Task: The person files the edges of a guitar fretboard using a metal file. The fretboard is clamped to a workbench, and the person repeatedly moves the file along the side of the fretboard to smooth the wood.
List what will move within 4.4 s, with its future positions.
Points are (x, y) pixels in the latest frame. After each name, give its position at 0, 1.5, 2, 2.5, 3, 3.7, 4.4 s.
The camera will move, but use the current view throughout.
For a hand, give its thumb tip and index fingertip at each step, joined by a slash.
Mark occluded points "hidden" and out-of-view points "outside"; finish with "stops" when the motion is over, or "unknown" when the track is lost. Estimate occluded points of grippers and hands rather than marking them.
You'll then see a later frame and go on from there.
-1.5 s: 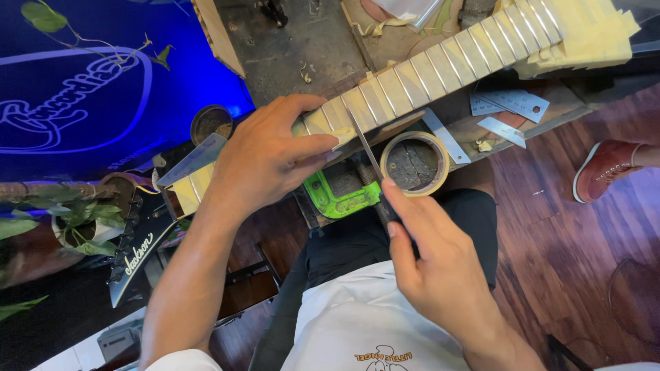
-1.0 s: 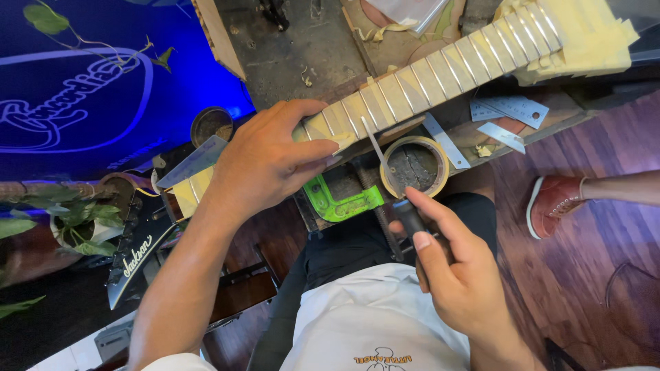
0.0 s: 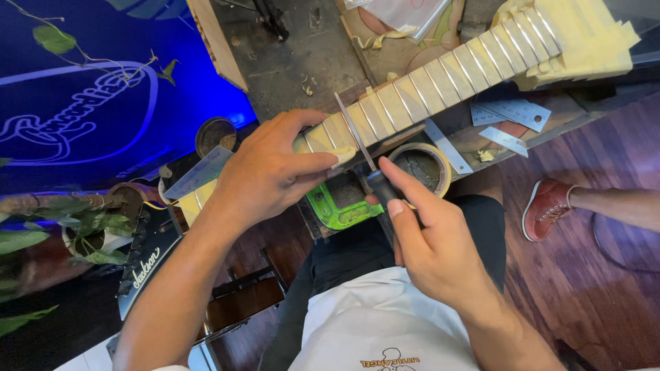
metal file with black and blue handle: (373, 170) (381, 173) (391, 214) (396, 219) (396, 213) (395, 216) (379, 188)
right hand: (397, 204)/(383, 160) (398, 214)/(394, 163) (407, 259)/(404, 210) (412, 258)/(406, 212) (413, 253)/(406, 205) (414, 258)/(409, 210) (397, 233)/(391, 185)

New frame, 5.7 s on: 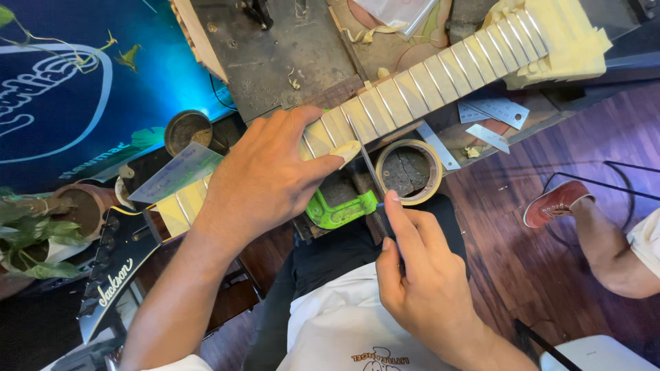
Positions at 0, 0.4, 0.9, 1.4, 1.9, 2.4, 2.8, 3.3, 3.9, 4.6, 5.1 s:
metal file with black and blue handle: (384, 194) (377, 175) (392, 164) (414, 210) (395, 212) (388, 204) (385, 194) (391, 199) (393, 208) (395, 215) (395, 207)
small folded piece of masking tape: (348, 151) (347, 148) (338, 136) (341, 148) (345, 144) stops
left hand: (320, 169)/(335, 161) (320, 171)/(335, 160) (334, 159)/(327, 145) (332, 165)/(328, 169) (327, 162)/(330, 164) (323, 163)/(335, 158) (325, 168)/(334, 159) (325, 166)/(335, 160) (321, 167)/(334, 162) (323, 167)/(335, 162) (327, 164)/(331, 158)
right hand: (396, 247)/(396, 199) (387, 231)/(386, 179) (403, 215)/(404, 165) (426, 258)/(426, 212) (406, 260)/(402, 215) (403, 246)/(400, 203) (395, 238)/(392, 192) (415, 245)/(411, 197) (405, 251)/(403, 206) (419, 257)/(412, 211) (415, 245)/(406, 195)

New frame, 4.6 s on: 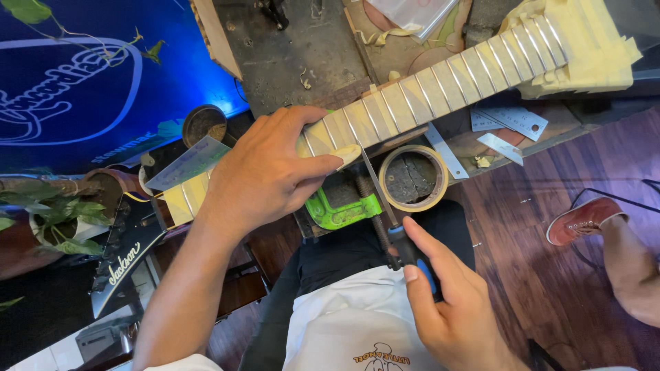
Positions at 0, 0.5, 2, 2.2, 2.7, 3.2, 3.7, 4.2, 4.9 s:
metal file with black and blue handle: (394, 224) (392, 216) (409, 188) (417, 203) (407, 217) (415, 215) (396, 220) (391, 211) (382, 189)
small folded piece of masking tape: (348, 155) (348, 151) (348, 146) (346, 127) (340, 158) (340, 152) (349, 151) (344, 149) (346, 142)
left hand: (324, 171)/(337, 167) (329, 169)/(333, 163) (333, 165)/(333, 159) (335, 166)/(336, 138) (332, 174)/(335, 173) (328, 168)/(332, 164) (325, 171)/(337, 163) (330, 163)/(329, 160) (333, 164)/(333, 156)
right hand: (415, 269)/(411, 221) (409, 256)/(404, 205) (399, 234)/(411, 179) (411, 247)/(423, 193) (410, 258)/(420, 203) (424, 267)/(429, 212) (414, 268)/(407, 218) (405, 253)/(399, 204) (393, 242)/(387, 190)

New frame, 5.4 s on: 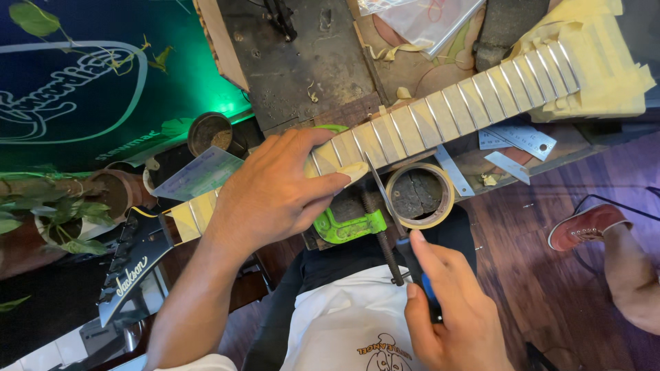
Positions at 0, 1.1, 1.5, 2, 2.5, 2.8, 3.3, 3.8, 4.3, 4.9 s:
metal file with black and blue handle: (401, 235) (378, 191) (375, 184) (377, 184) (377, 181) (396, 228) (398, 233) (391, 226) (389, 222) (395, 209)
small folded piece of masking tape: (354, 172) (352, 165) (350, 162) (350, 159) (350, 160) (353, 172) (355, 173) (354, 170) (353, 172) (349, 175)
right hand: (418, 286)/(413, 234) (389, 249)/(387, 194) (384, 239)/(382, 181) (388, 238)/(386, 180) (389, 232)/(387, 174) (414, 273)/(408, 220) (414, 278)/(409, 225) (403, 271)/(402, 221) (405, 267)/(403, 214) (412, 257)/(408, 207)

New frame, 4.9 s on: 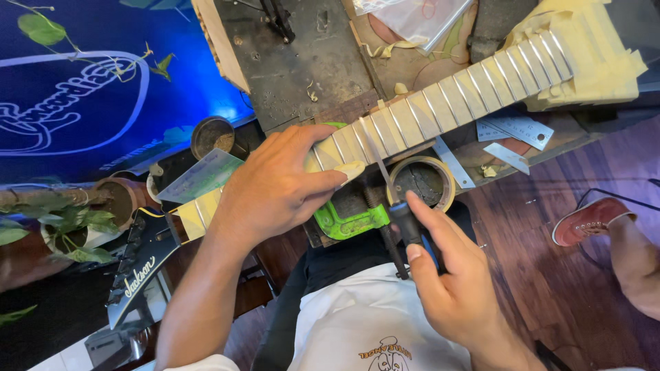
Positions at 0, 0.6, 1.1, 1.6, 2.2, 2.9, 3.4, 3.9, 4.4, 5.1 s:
metal file with black and blue handle: (397, 201) (383, 196) (388, 205) (397, 214) (391, 203) (393, 227) (395, 230) (396, 232) (388, 215) (400, 219)
small folded piece of masking tape: (351, 170) (354, 168) (354, 166) (352, 165) (351, 167) (352, 165) (351, 169) (353, 167) (355, 166) (361, 156)
left hand: (335, 184)/(342, 181) (335, 184)/(344, 180) (334, 185)/(343, 179) (335, 181)/(340, 177) (337, 182)/(339, 179) (340, 182)/(339, 176) (335, 181)/(340, 180) (332, 182)/(342, 179) (334, 185)/(342, 178) (348, 175)/(350, 169)
right hand: (415, 247)/(409, 199) (401, 243)/(394, 194) (404, 254)/(399, 204) (415, 259)/(409, 210) (410, 249)/(405, 200) (401, 276)/(405, 230) (403, 281)/(395, 238) (398, 280)/(396, 238) (399, 259)/(398, 219) (408, 262)/(408, 218)

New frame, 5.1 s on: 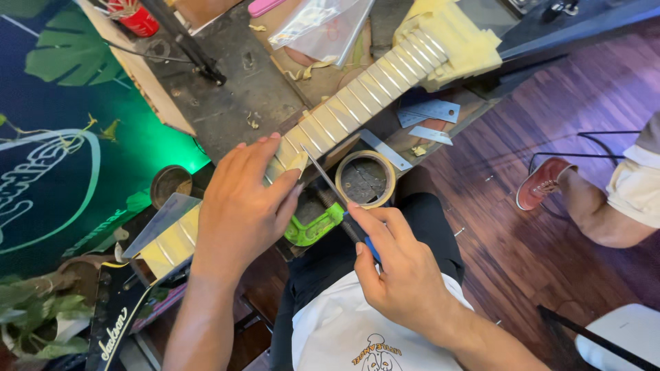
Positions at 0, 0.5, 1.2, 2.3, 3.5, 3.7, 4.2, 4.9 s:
metal file with black and blue handle: (348, 208) (355, 206) (345, 161) (337, 209) (335, 204) (321, 189) (341, 209) (308, 176)
small folded piece of masking tape: (299, 163) (288, 156) (279, 148) (279, 165) (289, 166) (288, 168) (290, 169) (284, 164)
left hand: (293, 182)/(291, 177) (295, 180)/(283, 170) (300, 187)/(276, 172) (285, 170)/(269, 178) (290, 179)/(282, 180) (293, 182)/(280, 177) (292, 182)/(278, 163) (295, 181)/(280, 179)
right hand: (365, 245)/(353, 205) (370, 242)/(363, 205) (353, 209)/(355, 172) (356, 244)/(344, 208) (351, 250)/(332, 207) (341, 247)/(324, 195) (356, 253)/(342, 208) (335, 220)/(309, 179)

